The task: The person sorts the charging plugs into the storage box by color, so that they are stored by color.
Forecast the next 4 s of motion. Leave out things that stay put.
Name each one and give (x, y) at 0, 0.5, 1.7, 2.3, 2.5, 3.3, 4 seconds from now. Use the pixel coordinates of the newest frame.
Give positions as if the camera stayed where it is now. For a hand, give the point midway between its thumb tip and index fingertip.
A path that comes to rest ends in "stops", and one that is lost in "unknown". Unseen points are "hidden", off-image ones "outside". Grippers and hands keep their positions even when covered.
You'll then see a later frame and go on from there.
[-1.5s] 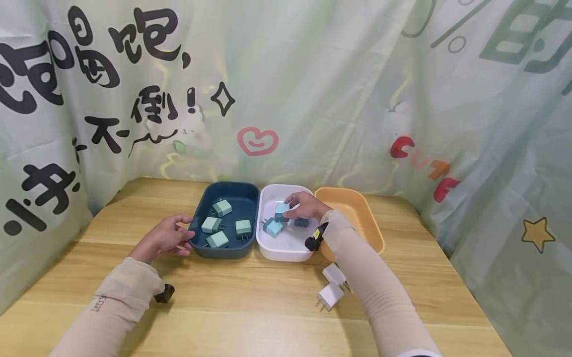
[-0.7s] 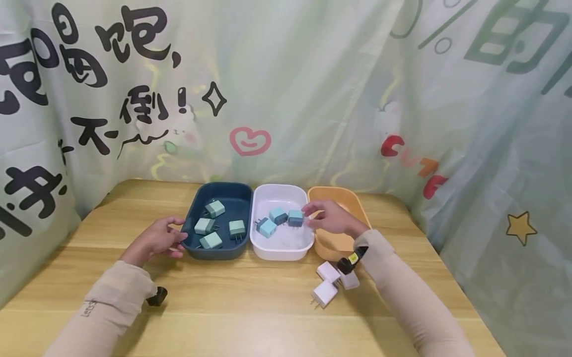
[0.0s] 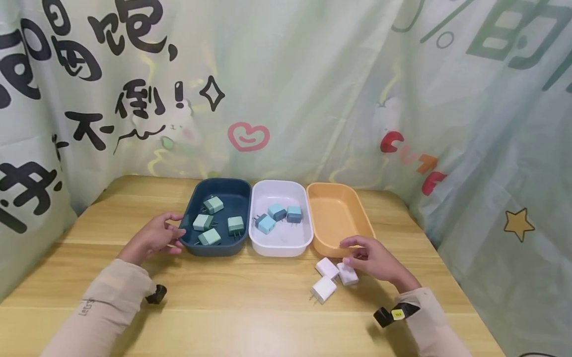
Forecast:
white charging plug: (348, 274) (346, 273) (348, 266) (347, 248) (346, 238) (340, 218) (330, 210)
right hand: (348, 256) (354, 271) (355, 271) (354, 251) (353, 242) (346, 221) (337, 212)

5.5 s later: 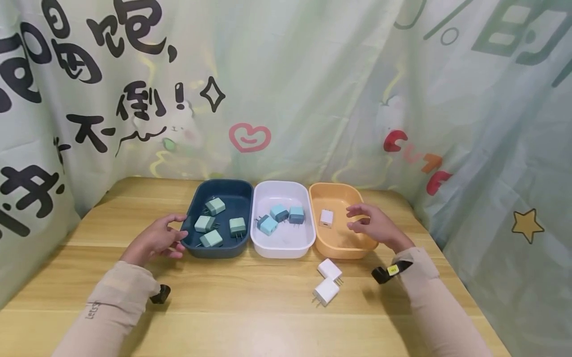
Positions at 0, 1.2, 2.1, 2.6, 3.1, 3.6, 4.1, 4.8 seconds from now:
white charging plug: (327, 291) (327, 291) (325, 294) (329, 281) (334, 255) (338, 239) (339, 229) (336, 221)
right hand: (353, 219) (339, 287) (332, 297) (336, 286) (340, 259) (345, 239) (347, 230) (346, 220)

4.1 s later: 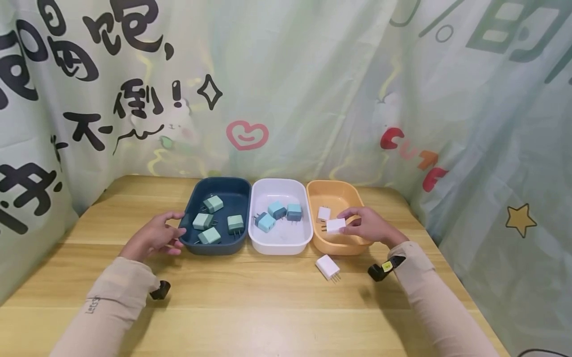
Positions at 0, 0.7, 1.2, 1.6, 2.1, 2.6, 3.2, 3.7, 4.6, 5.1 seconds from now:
white charging plug: (327, 267) (327, 267) (327, 267) (327, 267) (327, 267) (327, 267) (327, 267) (322, 270) (319, 269) (323, 251)
right hand: (344, 227) (343, 217) (339, 221) (338, 216) (341, 219) (348, 241) (340, 269) (329, 274) (326, 273) (330, 255)

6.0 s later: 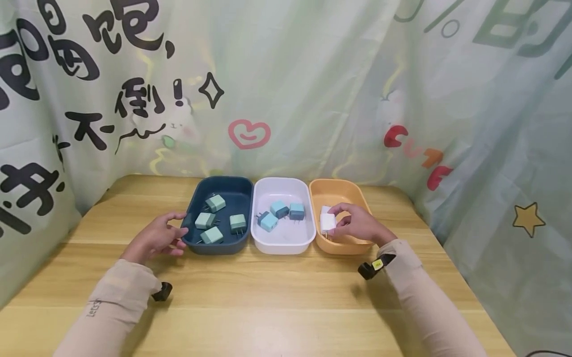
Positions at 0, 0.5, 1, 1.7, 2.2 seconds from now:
white charging plug: (328, 222) (328, 211) (327, 203) (323, 198) (319, 202)
right hand: (334, 226) (335, 214) (333, 206) (330, 200) (330, 196)

